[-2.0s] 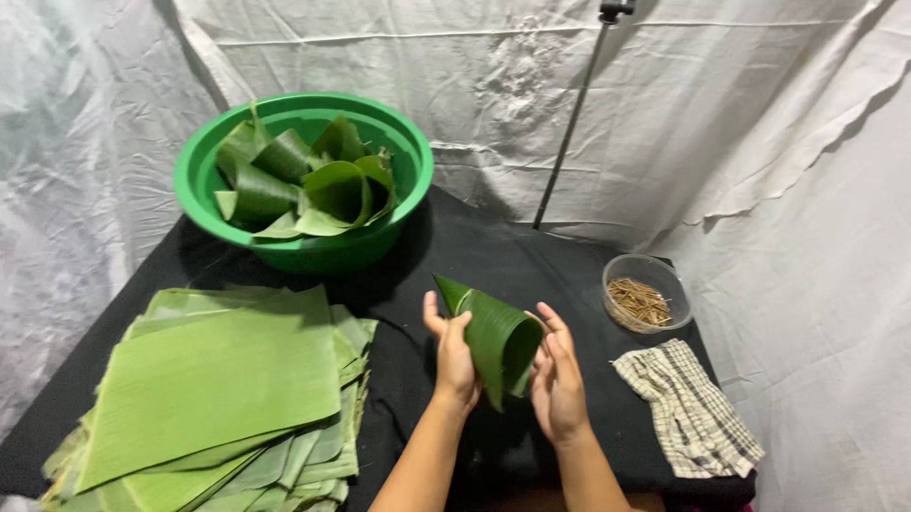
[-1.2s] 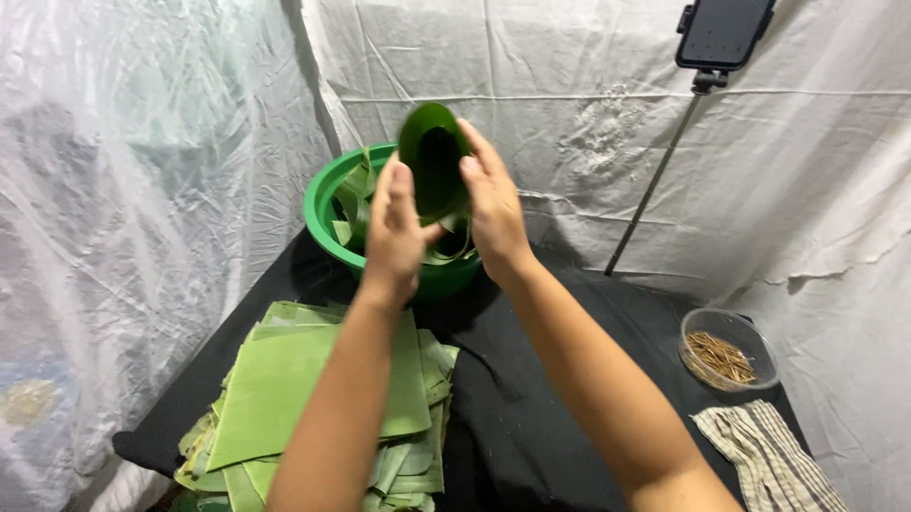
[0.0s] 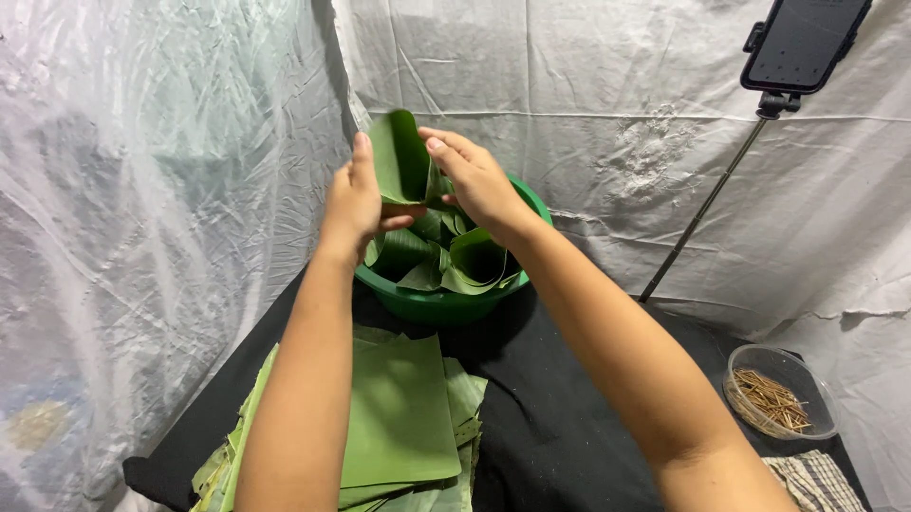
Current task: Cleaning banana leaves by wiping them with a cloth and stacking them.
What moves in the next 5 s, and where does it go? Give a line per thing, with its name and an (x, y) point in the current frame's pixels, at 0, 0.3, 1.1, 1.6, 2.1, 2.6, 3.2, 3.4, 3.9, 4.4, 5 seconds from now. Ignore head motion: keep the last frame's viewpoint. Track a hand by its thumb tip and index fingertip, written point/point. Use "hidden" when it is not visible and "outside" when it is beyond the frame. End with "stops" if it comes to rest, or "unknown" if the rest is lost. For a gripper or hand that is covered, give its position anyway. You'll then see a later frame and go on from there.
rolled banana leaf cone: (403, 162) (435, 201) (447, 211) stops
green plastic basin: (444, 247) (444, 247) (439, 239) (433, 251) (431, 248) (433, 228) (446, 236) stops
flat banana leaf sheet: (362, 412) (362, 412) (362, 412) (362, 412) (362, 412) (362, 412) (343, 424) (338, 433) (356, 444) (655, 497) (688, 510)
checkered cloth: (814, 485) (814, 485) (814, 485) (814, 485) (814, 485) (814, 485) (814, 485) (814, 485) (814, 485) (814, 485) outside
left hand: (365, 128)/(382, 159) (398, 179)/(404, 191) (440, 291)/(402, 297) (355, 273)/(339, 271) (430, 302)/(405, 304) (340, 251)/(340, 260) (277, 444)/(239, 427) (287, 461)/(235, 439) (280, 439)/(258, 424) (545, 502)/(550, 477) outside/(558, 490)
right hand: (430, 140)/(416, 130) (459, 170)/(446, 157) (526, 242)/(539, 241) (463, 324)/(464, 326) (521, 257)/(531, 254) (460, 283)/(470, 290) (433, 427)/(440, 408) (427, 424)/(432, 404) (450, 419)/(438, 409) (742, 506)/(724, 485) outside/(840, 492)

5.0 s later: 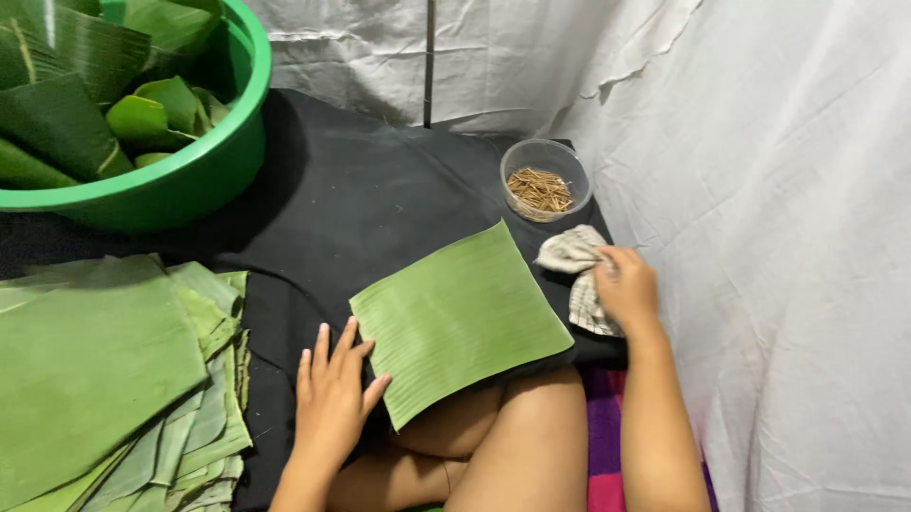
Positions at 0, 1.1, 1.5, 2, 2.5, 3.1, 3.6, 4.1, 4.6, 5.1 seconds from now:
flat banana leaf sheet: (458, 320) (444, 333) (470, 315) (460, 322) (463, 321) (459, 317) (455, 326) (455, 320) (450, 325) (462, 322)
checkered cloth: (587, 277) (515, 268) (402, 345) (501, 306) (491, 333) (402, 338) (505, 259) (409, 340) (512, 299) (466, 356)
left hand: (387, 381)/(369, 345) (386, 389)/(373, 346) (374, 404)/(366, 359) (388, 389)/(369, 357) (382, 385)/(363, 364) (373, 390)/(366, 358) (380, 387)/(366, 359) (382, 378)/(367, 359) (389, 395)/(372, 360) (396, 405)/(368, 365)
right hand: (601, 266)/(596, 250) (511, 274)/(488, 238) (386, 346)/(366, 318) (516, 293)/(505, 269) (486, 341)/(465, 306) (369, 338)/(353, 309) (496, 253)/(475, 223) (379, 342)/(365, 315) (507, 290)/(492, 266) (451, 357)/(428, 327)

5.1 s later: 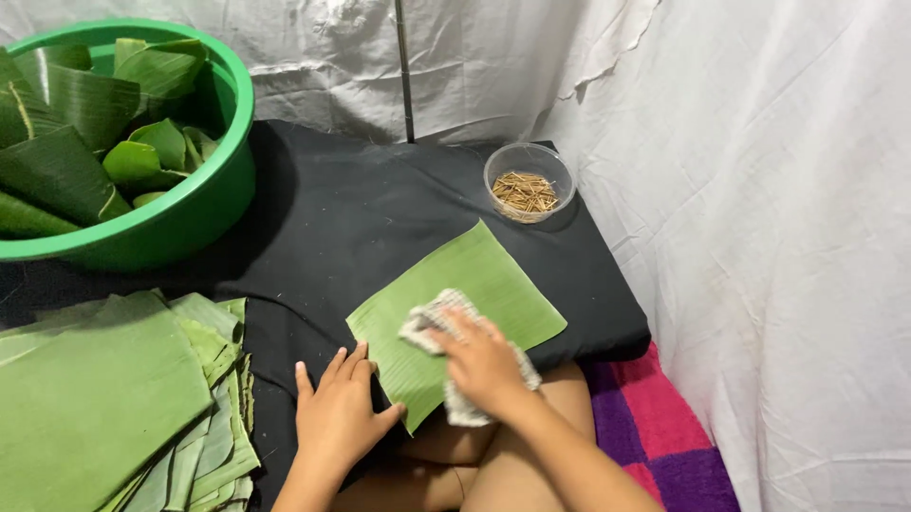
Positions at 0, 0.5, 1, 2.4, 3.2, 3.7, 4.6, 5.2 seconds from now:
checkered cloth: (467, 356) (593, 286) (605, 297) (438, 300) (474, 275) (416, 327) (467, 330) (397, 330)
left hand: (402, 409)/(372, 373) (389, 410)/(422, 359) (338, 303)/(296, 256) (379, 381)/(365, 342) (385, 383)/(364, 341) (385, 385)/(365, 345) (383, 385)/(362, 343) (380, 384)/(364, 351)
right hand: (452, 358)/(428, 330) (556, 296)/(543, 265) (527, 255)/(528, 244) (400, 304)/(395, 270) (438, 272)/(439, 242) (376, 333)/(374, 295) (427, 338)/(426, 295) (361, 322)/(347, 297)

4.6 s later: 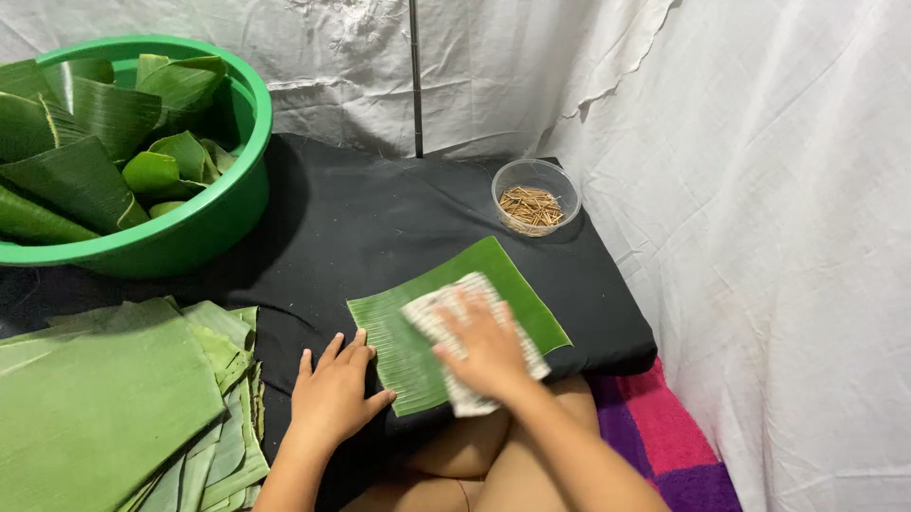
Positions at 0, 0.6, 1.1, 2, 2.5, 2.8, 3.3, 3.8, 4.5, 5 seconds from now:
checkered cloth: (475, 341) (406, 340) (473, 288) (435, 318) (501, 293) (444, 333) (516, 337) (411, 342) (424, 320) (492, 281)
right hand: (435, 348)/(435, 307) (371, 332)/(357, 308) (434, 283)/(445, 247) (396, 314)/(397, 282) (467, 286)/(469, 254) (404, 327)/(407, 292) (476, 337)/(479, 297) (373, 343)/(364, 312) (382, 317)/(388, 287) (454, 274)/(455, 246)

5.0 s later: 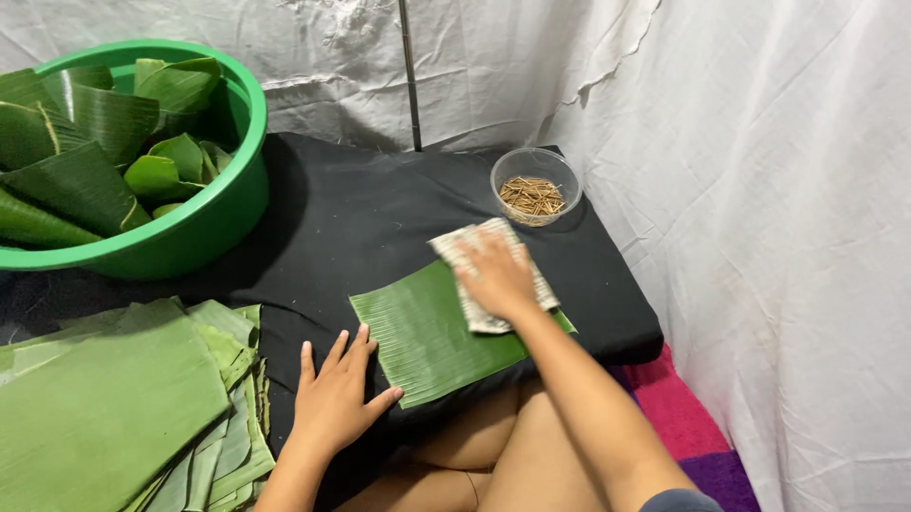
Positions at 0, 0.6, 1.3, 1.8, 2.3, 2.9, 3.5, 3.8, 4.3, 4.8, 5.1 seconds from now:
checkered cloth: (494, 274) (417, 345) (602, 283) (605, 290) (605, 290) (429, 332) (483, 275) (448, 310) (483, 306) (431, 376) (477, 364)
left hand: (399, 391)/(370, 340) (393, 389)/(366, 342) (416, 404)/(416, 362) (350, 320)/(361, 312) (396, 380)/(381, 334) (394, 393)/(374, 345) (400, 396)/(376, 346) (400, 396)/(376, 348) (400, 395)/(376, 347) (395, 386)/(367, 330) (399, 395)/(373, 345)
right hand: (456, 268)/(456, 240) (379, 352)/(370, 315) (568, 282)/(563, 256) (573, 304)/(549, 277) (542, 261)/(540, 241) (436, 322)/(416, 290) (453, 268)/(453, 241) (415, 310)/(417, 274) (447, 310)/(449, 270) (386, 373)/(386, 336) (445, 361)/(441, 329)

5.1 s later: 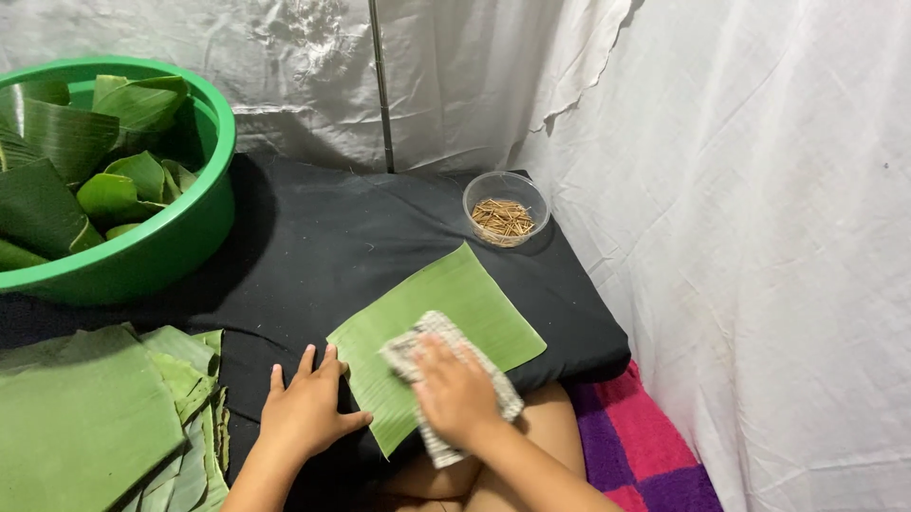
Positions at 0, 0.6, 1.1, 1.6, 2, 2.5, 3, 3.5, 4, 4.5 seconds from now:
checkered cloth: (450, 387) (418, 364) (459, 292) (419, 362) (443, 321) (394, 347) (455, 331) (382, 387) (460, 328) (435, 345)
left hand: (370, 422)/(342, 370) (367, 417)/(345, 370) (369, 413)/(344, 366) (369, 371)/(349, 323) (484, 334)/(455, 293) (432, 350)/(391, 309) (486, 334)/(447, 294) (420, 380)/(372, 342) (486, 329)/(461, 288) (402, 362)/(378, 330)
right hand: (417, 384)/(413, 352) (394, 347)/(385, 323) (427, 284)/(423, 257) (422, 298)/(406, 286) (478, 292)/(455, 272) (477, 293)/(466, 264) (478, 290)/(463, 265) (479, 285)/(463, 262) (471, 284)/(468, 260) (408, 346)/(397, 310)

